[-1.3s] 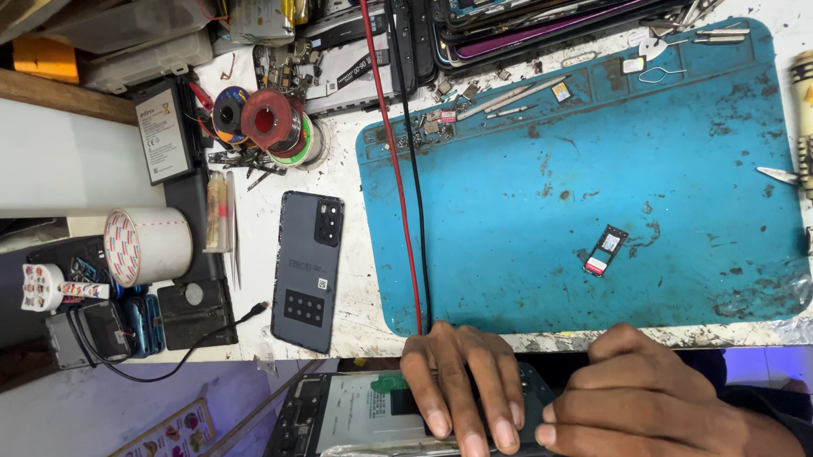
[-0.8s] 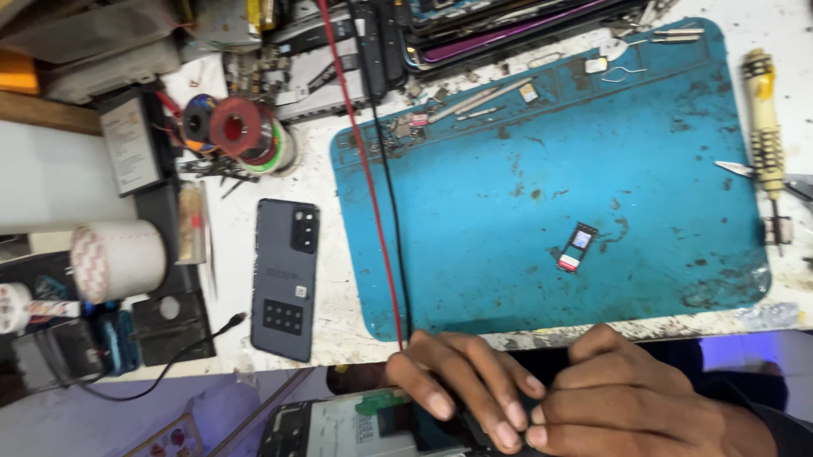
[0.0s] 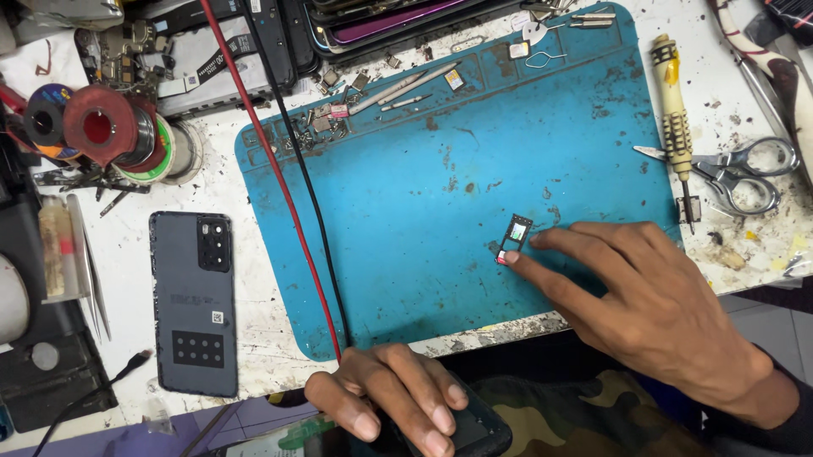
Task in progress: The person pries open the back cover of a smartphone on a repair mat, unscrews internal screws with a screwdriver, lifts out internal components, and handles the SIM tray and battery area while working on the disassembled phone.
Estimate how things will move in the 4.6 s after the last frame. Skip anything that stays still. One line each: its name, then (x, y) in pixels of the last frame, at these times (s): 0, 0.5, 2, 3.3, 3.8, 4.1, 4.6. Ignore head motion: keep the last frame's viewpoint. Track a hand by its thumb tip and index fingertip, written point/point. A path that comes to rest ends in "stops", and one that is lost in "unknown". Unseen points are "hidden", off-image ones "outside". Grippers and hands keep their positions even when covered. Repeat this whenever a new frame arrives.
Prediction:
black smartphone without back cover: (368, 439) (372, 438) (352, 437) (354, 425) (357, 373) (358, 371) (360, 367)
black SIM tray with cards: (513, 240) (513, 239) (538, 333) (501, 421) (490, 359) (499, 360) (507, 367)
left hand: (355, 423)/(368, 423) (356, 422)/(371, 418) (393, 449)/(377, 399) (463, 407)/(394, 370) (461, 353)/(383, 340) (467, 354)/(389, 338) (468, 356)/(389, 338)
right hand: (557, 295)/(516, 257) (566, 305)/(512, 256) (535, 331)/(548, 271) (510, 405)/(527, 370) (489, 350)/(512, 318) (499, 347)/(517, 308) (498, 353)/(521, 317)

